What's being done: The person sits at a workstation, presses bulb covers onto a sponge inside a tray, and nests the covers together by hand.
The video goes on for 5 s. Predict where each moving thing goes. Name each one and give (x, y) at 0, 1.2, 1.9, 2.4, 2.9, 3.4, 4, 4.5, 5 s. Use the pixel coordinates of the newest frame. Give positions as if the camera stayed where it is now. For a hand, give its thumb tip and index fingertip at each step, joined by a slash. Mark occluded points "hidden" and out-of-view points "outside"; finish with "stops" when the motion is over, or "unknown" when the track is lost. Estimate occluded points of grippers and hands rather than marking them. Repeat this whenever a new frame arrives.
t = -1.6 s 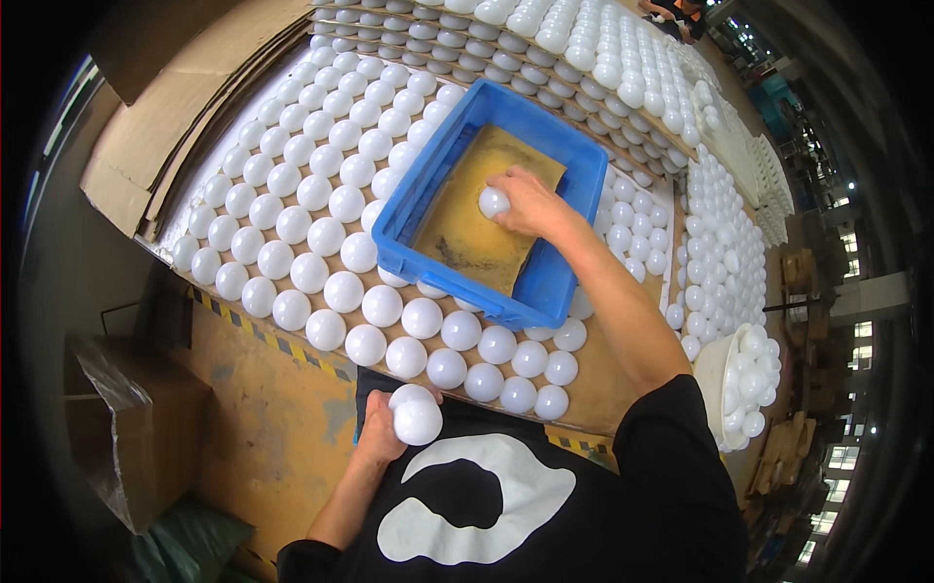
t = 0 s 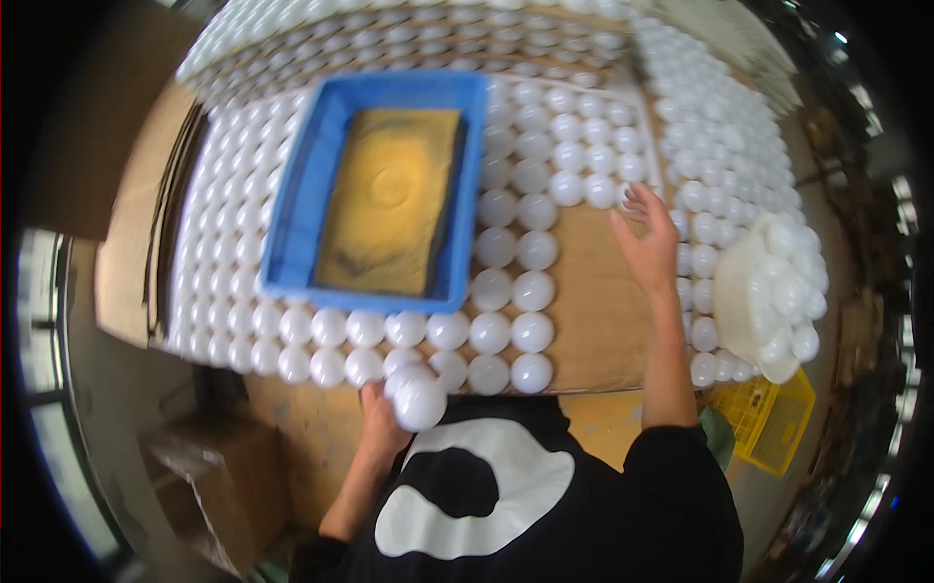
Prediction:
white bulb cover: (420, 405) (398, 179) (381, 183) (580, 206) (575, 221) stops
white bulb cover: (404, 382) (406, 405) (419, 400) (409, 404) (416, 406) (415, 398) (400, 179) (394, 187) (493, 144)
left hand: (408, 395)/(422, 375) (396, 409)/(415, 398) (408, 406)/(419, 401) (397, 401)/(425, 394) (412, 400)/(435, 396) (386, 374)/(419, 364) (401, 427)/(401, 442) (401, 420)/(423, 421) (406, 424)/(424, 425)
right hand: (610, 224)/(627, 190) (399, 196)/(391, 156) (386, 193)/(388, 168) (570, 219)/(586, 188) (572, 236)/(585, 204) (427, 428)/(397, 386) (398, 197)/(392, 159) (400, 198)/(395, 176) (490, 169)/(505, 124)

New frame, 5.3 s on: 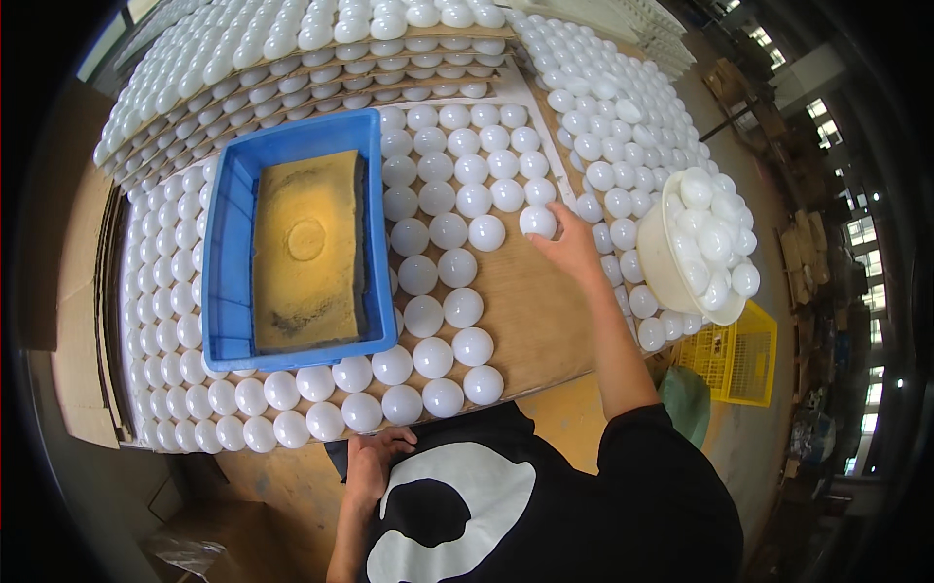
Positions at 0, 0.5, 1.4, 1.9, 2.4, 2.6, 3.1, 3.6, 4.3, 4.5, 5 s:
nested white bulb covers: hidden hidden hidden (731, 221) (468, 404) (439, 433) (443, 450) (447, 462) (443, 465) (446, 466) (433, 456)
left hand: (388, 455)/(406, 450) (398, 443)/(409, 449) (405, 445)/(405, 438) (403, 440)/(405, 438) (397, 417)/(418, 374) (391, 437)/(407, 395) (391, 473)/(412, 431) (407, 463)/(406, 439) (411, 463)/(410, 446) (410, 457)/(412, 444) (396, 460)/(407, 438)
right hand: (531, 235)/(546, 204) (521, 246)/(532, 213) (691, 222)/(735, 207) (704, 228)/(734, 216) (510, 450)/(467, 392) (481, 474)/(434, 429) (488, 472)/(434, 420) (474, 485)/(417, 455) (470, 485)/(436, 456) (471, 483)/(448, 454) (461, 474)/(431, 442)

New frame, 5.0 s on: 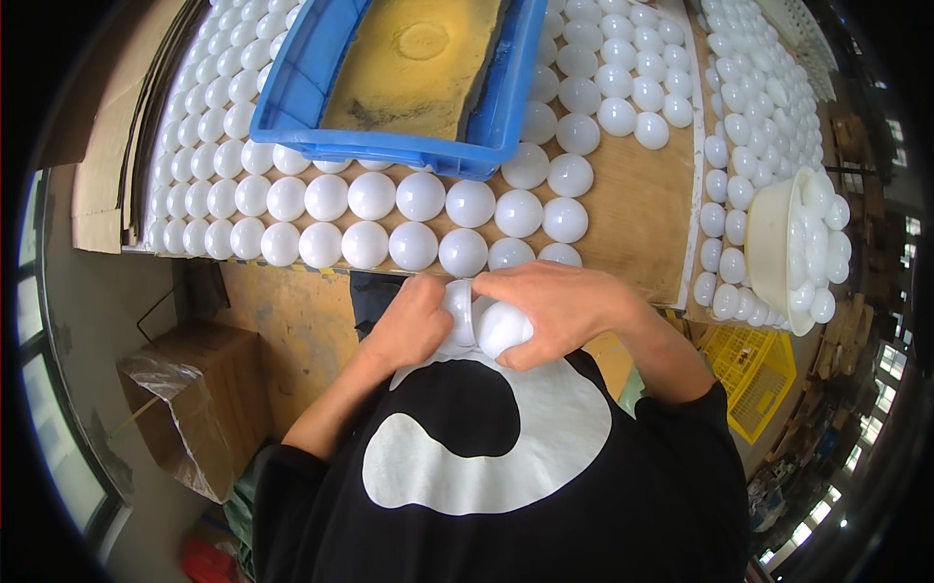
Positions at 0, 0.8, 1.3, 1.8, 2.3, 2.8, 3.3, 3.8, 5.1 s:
nested white bulb covers: (483, 322) (459, 326) (449, 332) (424, 329) (421, 311) (442, 321) (469, 331) (459, 323) (445, 340)
white bulb cover: hidden hidden (521, 324) (455, 14) (425, 46) outside (678, 148) stops
left hand: (437, 311)/(457, 292) (432, 323)/(463, 275) (380, 307)/(470, 291) (379, 307)/(460, 292) (390, 282)/(449, 277) (423, 293)/(459, 283) (409, 284)/(474, 292) (401, 287)/(478, 288) (406, 341)/(440, 317)
right hand: (513, 354)/(489, 304) (486, 343)/(467, 285) (527, 344)/(502, 282) (453, 34)/outside (439, 56)/(427, 33) (564, 11)/outside (671, 152)/(690, 136) (501, 344)/(495, 273) (497, 333)/(465, 293)

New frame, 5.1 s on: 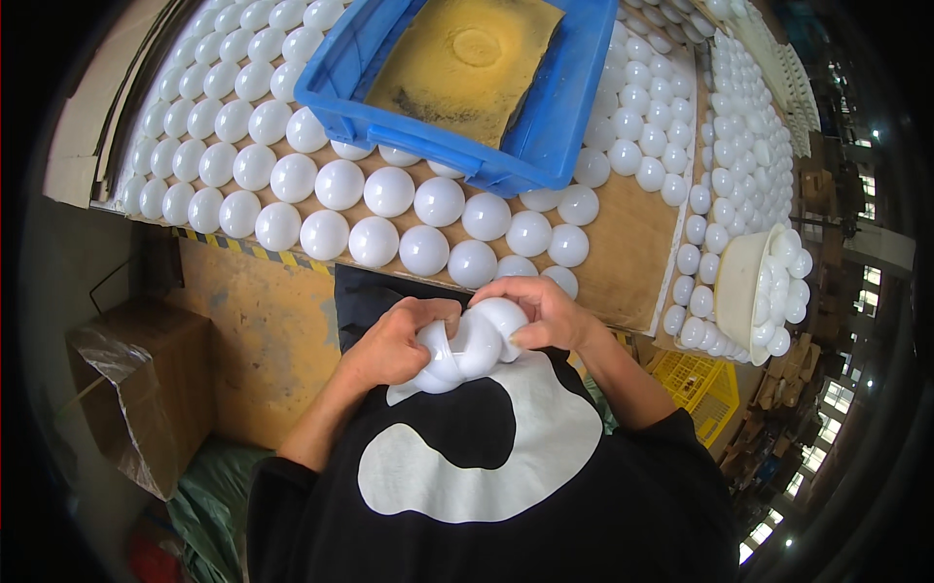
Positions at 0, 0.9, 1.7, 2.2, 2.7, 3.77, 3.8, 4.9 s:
nested white bulb covers: (454, 351) (442, 341) (430, 340) (440, 339) (456, 337) (437, 345) (438, 343) (425, 343)
white bulb cover: (502, 325) (548, 100) (529, 7) (618, 196) stops
white bulb cover: hidden hidden hidden hidden (481, 321) (517, 266) (528, 231) (639, 81)
left hand: (412, 349)/(449, 328) (402, 335)/(448, 317) (395, 333)/(433, 314) (408, 317)/(443, 310) (411, 336)/(461, 308) (399, 348)/(416, 342) (400, 347)/(415, 342) (397, 342)/(402, 342)
right hand: (510, 347)/(473, 305) (538, 135)/(535, 70) (530, 24)/outside (610, 203)/(632, 177) (485, 361)/(478, 279) (521, 300)/(492, 211) (524, 268)/(502, 176) (642, 96)/(647, 72)

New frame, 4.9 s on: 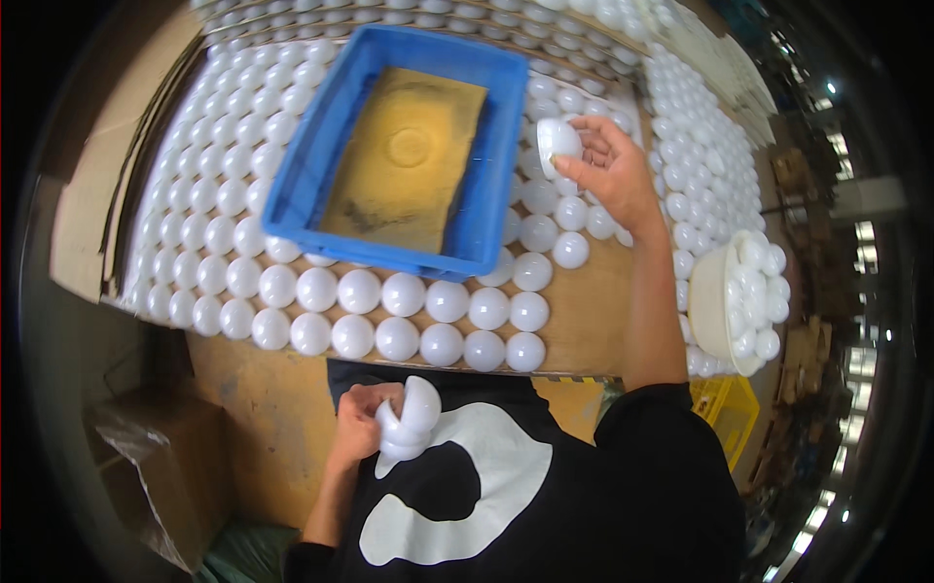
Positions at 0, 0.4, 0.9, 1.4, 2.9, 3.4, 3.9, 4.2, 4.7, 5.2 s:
nested white bulb covers: (407, 418) (431, 410) (418, 410) (407, 423) (421, 409) (429, 400) hidden hidden hidden hidden
white bulb cover: (558, 147) (604, 258) stops
white bulb cover: hidden hidden (433, 395) (466, 188) (643, 269) (632, 266) stops
white bulb cover: hidden hidden hidden hidden hidden hidden (458, 296) (410, 141) stops
left hand: (382, 420)/(387, 419) (413, 401)/(414, 403) (400, 395)/(407, 403) (389, 413)/(423, 402) (406, 396)/(427, 399) (416, 387)/(439, 384) (401, 404)/(427, 398) stops
right hand: (559, 163)/(566, 133) (598, 268)/(619, 245) (440, 419)/(430, 358) (465, 215)/(476, 155) (633, 272)/(652, 260) (492, 382)/(487, 354) (479, 308)/(481, 300) (409, 119)/(416, 133) (404, 161)/(406, 127) (408, 156)/(414, 131)

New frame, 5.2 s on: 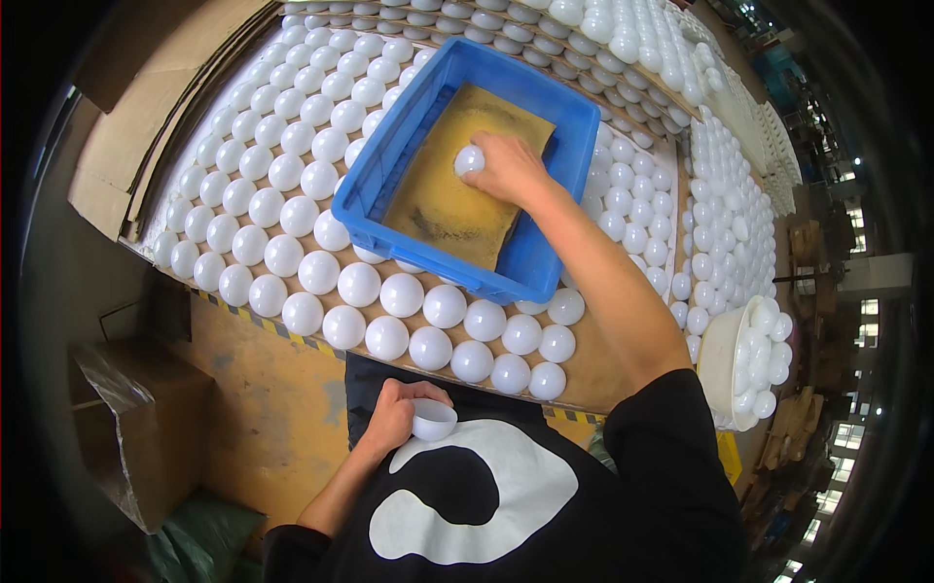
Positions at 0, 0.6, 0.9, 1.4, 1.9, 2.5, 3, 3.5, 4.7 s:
white bulb cover: (470, 163) (624, 238) (595, 327) (588, 323) stops
white bulb cover: (432, 420) (423, 429) (451, 426) (478, 393) (517, 178) (466, 165) (644, 274) (614, 332) (616, 334)
left hand: (416, 412)/(443, 409) (413, 420)/(436, 419) (448, 407)/(458, 418) (445, 388)/(480, 355) (422, 413)/(451, 389) (383, 423)/(403, 406) (399, 421)/(424, 406) (451, 407)/(451, 402) (453, 418)/(435, 411)
right hand: (470, 177)/(478, 154) (620, 256)/(632, 221) (591, 338)/(612, 312) (492, 427)/(511, 368) (510, 209)/(528, 159) (473, 179)/(475, 151) (636, 293)/(649, 264) (611, 346)/(632, 326) (769, 345)/(784, 342)

